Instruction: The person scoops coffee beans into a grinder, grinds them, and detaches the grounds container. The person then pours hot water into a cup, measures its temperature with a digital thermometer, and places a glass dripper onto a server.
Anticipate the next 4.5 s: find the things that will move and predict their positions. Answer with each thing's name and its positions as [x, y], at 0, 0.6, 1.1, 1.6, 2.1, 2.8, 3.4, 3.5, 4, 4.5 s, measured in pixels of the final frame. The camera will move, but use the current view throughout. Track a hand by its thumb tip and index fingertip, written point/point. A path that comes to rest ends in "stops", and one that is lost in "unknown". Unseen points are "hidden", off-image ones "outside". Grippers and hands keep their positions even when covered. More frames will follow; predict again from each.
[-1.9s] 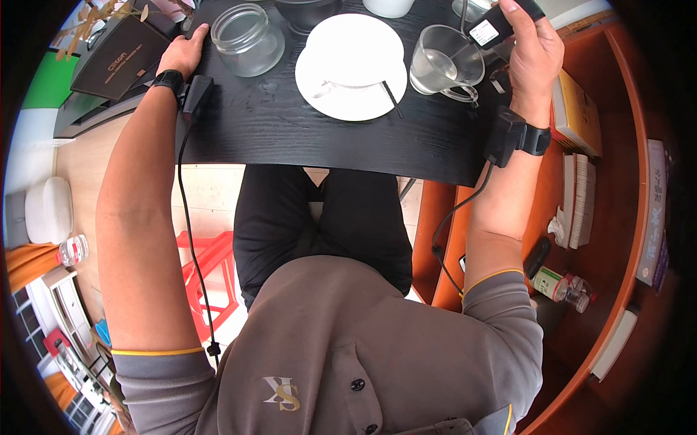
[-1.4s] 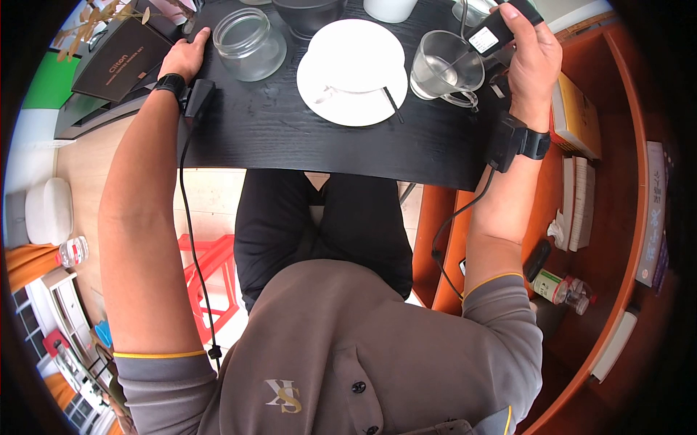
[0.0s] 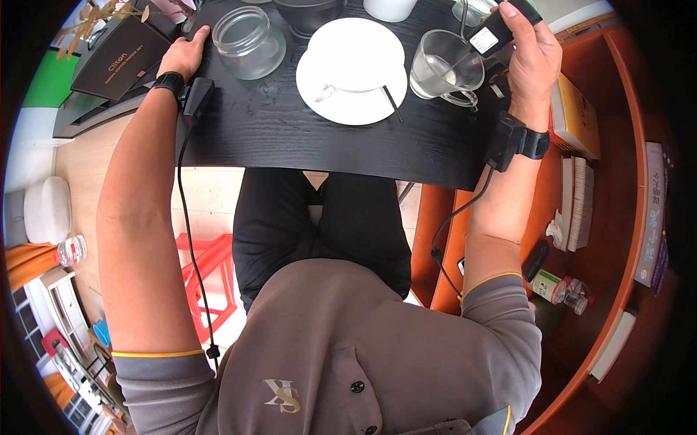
right hand: [509, 7]/outside [511, 7]/outside [514, 10]/[499, 4] stops

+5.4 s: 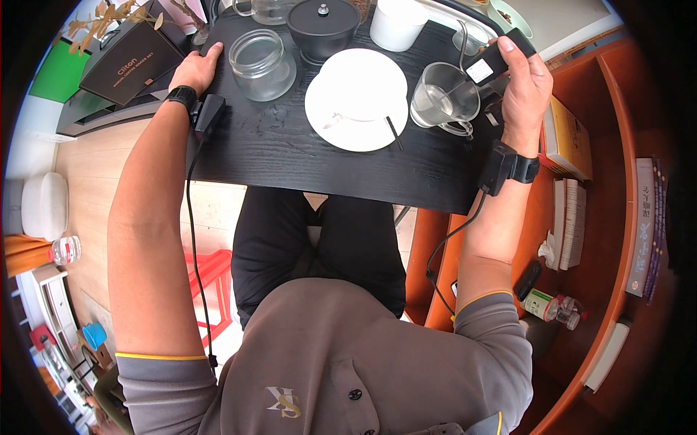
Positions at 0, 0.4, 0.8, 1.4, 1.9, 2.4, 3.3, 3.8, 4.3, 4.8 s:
black digital probe thermometer: [490, 63] [490, 62] [488, 65] [492, 63] [484, 76] [486, 73] stops
left hand: [218, 44]/[195, 57] [218, 44]/[195, 57] [219, 43]/[196, 57] [153, 27]/[145, 26] unknown

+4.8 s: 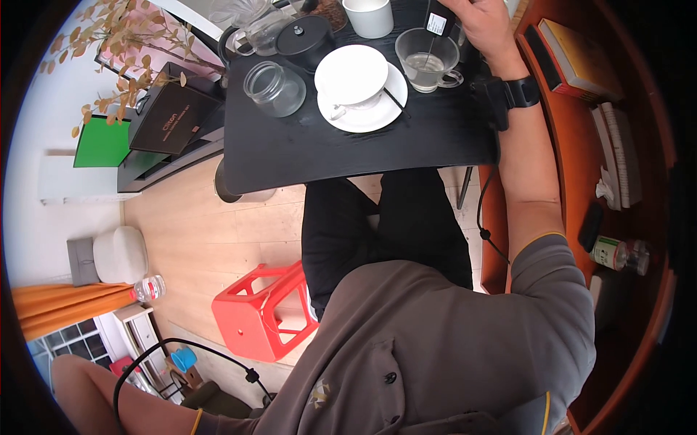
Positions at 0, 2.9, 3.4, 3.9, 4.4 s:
black digital probe thermometer: [439, 17] hidden hidden [476, 9] [485, 8]

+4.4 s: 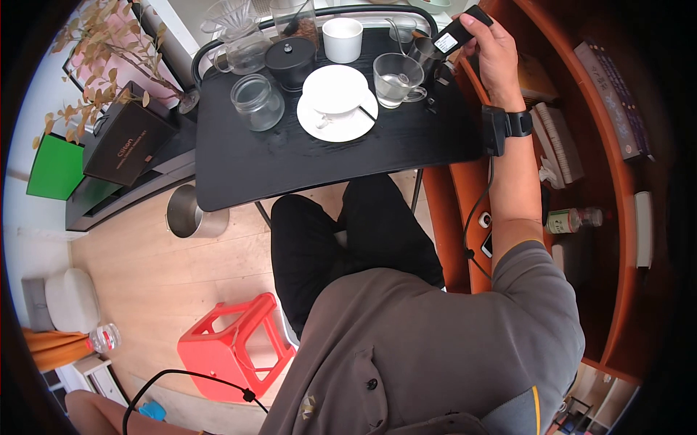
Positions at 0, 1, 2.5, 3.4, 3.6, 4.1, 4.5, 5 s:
black digital probe thermometer: [453, 37] outside [375, 13] stops
clear glass cup with handle: [397, 79] [397, 79] [397, 79] [397, 79] [397, 79] [397, 79] [395, 78] [404, 64]
right hand: [467, 19]/[458, 18] outside [486, 118]/[480, 116] [459, 119]/[458, 117] [458, 122]/[457, 119] [442, 106]/[443, 95] [412, 91]/[412, 97] [429, 68]/[425, 80]

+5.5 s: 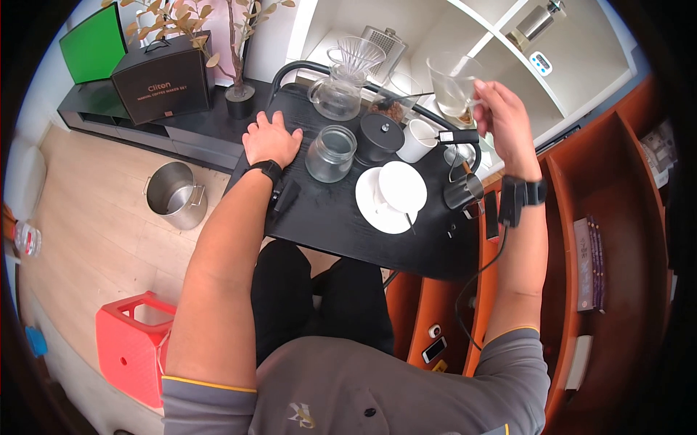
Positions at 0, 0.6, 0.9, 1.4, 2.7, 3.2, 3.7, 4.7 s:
clear glass cup with handle: [455, 85] [402, 51] [392, 43] [379, 36] [475, 183] [447, 194] stops
right hand: [479, 81]/[475, 99] [408, 36]/[418, 51] [396, 31]/[413, 43] [388, 33]/[399, 32] [493, 198]/[483, 205] [454, 208]/[443, 215] [448, 224]/[455, 216] [447, 224]/[453, 216]

